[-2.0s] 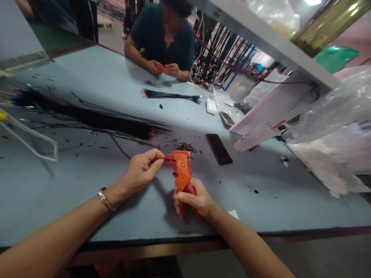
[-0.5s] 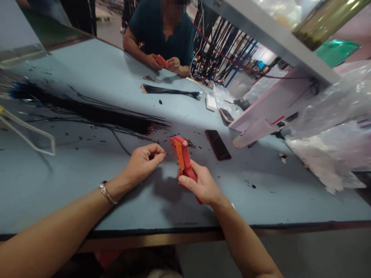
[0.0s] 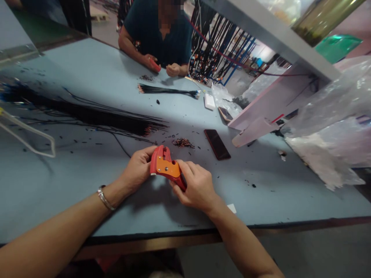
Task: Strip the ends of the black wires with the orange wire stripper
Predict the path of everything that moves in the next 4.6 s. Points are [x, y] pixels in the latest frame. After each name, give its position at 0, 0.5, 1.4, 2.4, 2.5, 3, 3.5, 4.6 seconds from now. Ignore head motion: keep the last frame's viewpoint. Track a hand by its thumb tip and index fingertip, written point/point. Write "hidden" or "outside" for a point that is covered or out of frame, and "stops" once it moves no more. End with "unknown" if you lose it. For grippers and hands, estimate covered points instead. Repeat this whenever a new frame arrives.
orange wire stripper: [169, 169] [181, 162] [177, 163] [175, 158] [175, 158] [193, 153] [194, 163] [187, 166]
single black wire: [128, 154] [128, 155] [127, 157] [130, 156] [130, 156] [120, 152] [120, 152] [124, 152]
left hand: [169, 162]/[165, 161] [170, 159]/[165, 166] [168, 161]/[164, 166] [172, 155]/[170, 159] [173, 153]/[171, 158] [158, 147]/[157, 150] [156, 152]/[158, 152] [161, 153]/[164, 154]
right hand: [172, 182]/[174, 162] [176, 179]/[174, 173] [172, 179]/[172, 177] [172, 171]/[177, 173] [172, 170]/[177, 173] [193, 163]/[186, 161] [197, 170]/[188, 172] [194, 180]/[177, 175]

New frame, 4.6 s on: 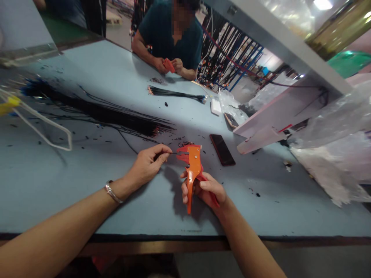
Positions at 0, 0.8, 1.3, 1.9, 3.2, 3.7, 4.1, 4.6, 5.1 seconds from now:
orange wire stripper: [194, 169] [193, 170] [193, 170] [181, 179] [180, 183] stops
single black wire: [133, 151] [134, 152] [134, 152] [130, 147] [143, 153] [172, 157] [165, 159] [168, 158] [152, 160]
left hand: [169, 154]/[171, 156] [170, 156]/[172, 157] [171, 155]/[171, 157] [164, 148]/[164, 150] [175, 165]/[177, 166] [167, 156]/[165, 158] [155, 156]/[156, 162] [161, 158]/[161, 160] [134, 157]/[137, 166]
right hand: [201, 183]/[183, 177] [198, 186]/[182, 178] [201, 187]/[182, 179] [187, 189]/[187, 171] [192, 171]/[189, 176] [204, 167]/[202, 170] [201, 166]/[199, 171] [209, 163]/[208, 165] [200, 174]/[200, 179]

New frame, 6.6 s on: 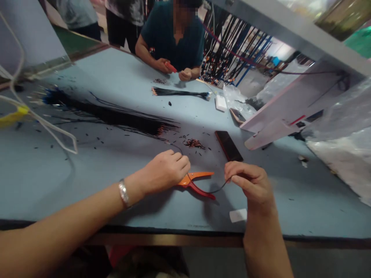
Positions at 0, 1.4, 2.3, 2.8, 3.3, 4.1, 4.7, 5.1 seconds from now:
single black wire: [197, 188] [198, 187] [139, 160] [115, 164] [112, 167] [123, 166] [119, 165] [118, 161]
large bundle of black wires: [107, 114] [107, 114] [107, 114] [107, 114] [108, 121] [102, 113] [100, 109] [102, 110]
left hand: [182, 166]/[181, 169] [181, 162]/[183, 166] [101, 155]/[105, 156] [46, 156]/[72, 163] [90, 128]/[95, 135] [160, 131]/[165, 111] [142, 117]/[145, 113] [163, 143]/[168, 141]
right hand: [231, 177]/[230, 181] [231, 179]/[229, 182] [206, 168]/[206, 174] [180, 164]/[180, 170] [175, 166]/[175, 172] [175, 165]/[174, 171] [176, 165]/[175, 171] [178, 160]/[178, 165]

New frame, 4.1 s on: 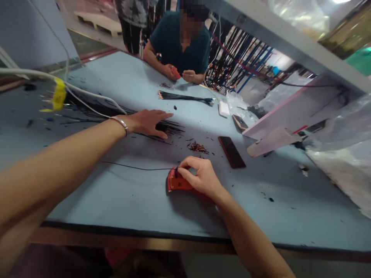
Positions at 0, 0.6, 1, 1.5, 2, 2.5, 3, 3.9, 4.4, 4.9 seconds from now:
orange wire stripper: [183, 184] [183, 184] [183, 184] [183, 184] [183, 184] [183, 184] [188, 183] [200, 166] [200, 161] [196, 168]
single black wire: [131, 167] [127, 165] [126, 162] [121, 163] [124, 156] [115, 153] [111, 154] [111, 155] [116, 157] [113, 158]
left hand: [166, 134]/[172, 114] [149, 119]/[152, 115] [170, 146]/[174, 144] [175, 162]/[177, 163] [178, 164]/[179, 168] [167, 152]/[167, 154] [166, 152]/[166, 153] [168, 152]/[168, 154] [172, 155]/[171, 158] [169, 155]/[170, 158]
right hand: [181, 168]/[180, 174] [182, 169]/[181, 175] [184, 164]/[183, 168] [186, 160]/[184, 164] [185, 163]/[184, 166] [198, 155]/[195, 157] [196, 202]/[193, 174] [198, 187]/[187, 162] [196, 184]/[188, 161] [202, 186]/[185, 170]

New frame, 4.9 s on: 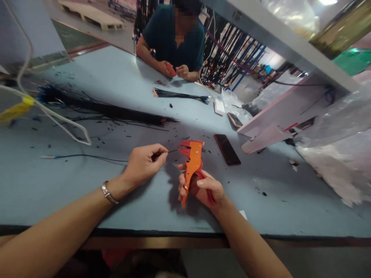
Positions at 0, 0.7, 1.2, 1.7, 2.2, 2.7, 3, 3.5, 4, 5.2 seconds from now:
orange wire stripper: [193, 166] [194, 170] [194, 172] stops
single black wire: [107, 159] [111, 159] [113, 159] [114, 160] [115, 160] [115, 160] [115, 160] [115, 160] [115, 160] [118, 161]
left hand: [166, 154]/[166, 157] [169, 154]/[169, 156] [171, 155]/[170, 159] [172, 156]/[171, 160] [173, 156]/[171, 160] [172, 158]/[171, 162] stops
right hand: [199, 184]/[182, 168] [196, 194]/[179, 176] [195, 195]/[179, 179] [193, 195]/[180, 179] [193, 195]/[181, 179] [191, 196]/[181, 182] [191, 194]/[182, 185] [191, 194]/[185, 188] [190, 192]/[186, 190] [187, 187]/[191, 195]

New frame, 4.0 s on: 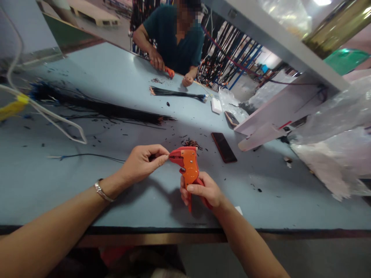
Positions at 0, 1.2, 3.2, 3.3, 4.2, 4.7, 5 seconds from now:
orange wire stripper: [190, 171] [190, 170] [183, 161] [177, 164] [184, 158] stops
single black wire: [111, 158] [114, 159] [111, 164] [112, 164] [116, 167] stops
right hand: [187, 189]/[184, 188] [184, 185]/[188, 193] [179, 177]/[177, 167] [179, 176]/[178, 160] [180, 173]/[179, 169] [178, 171]/[178, 169] [177, 169]/[179, 171]

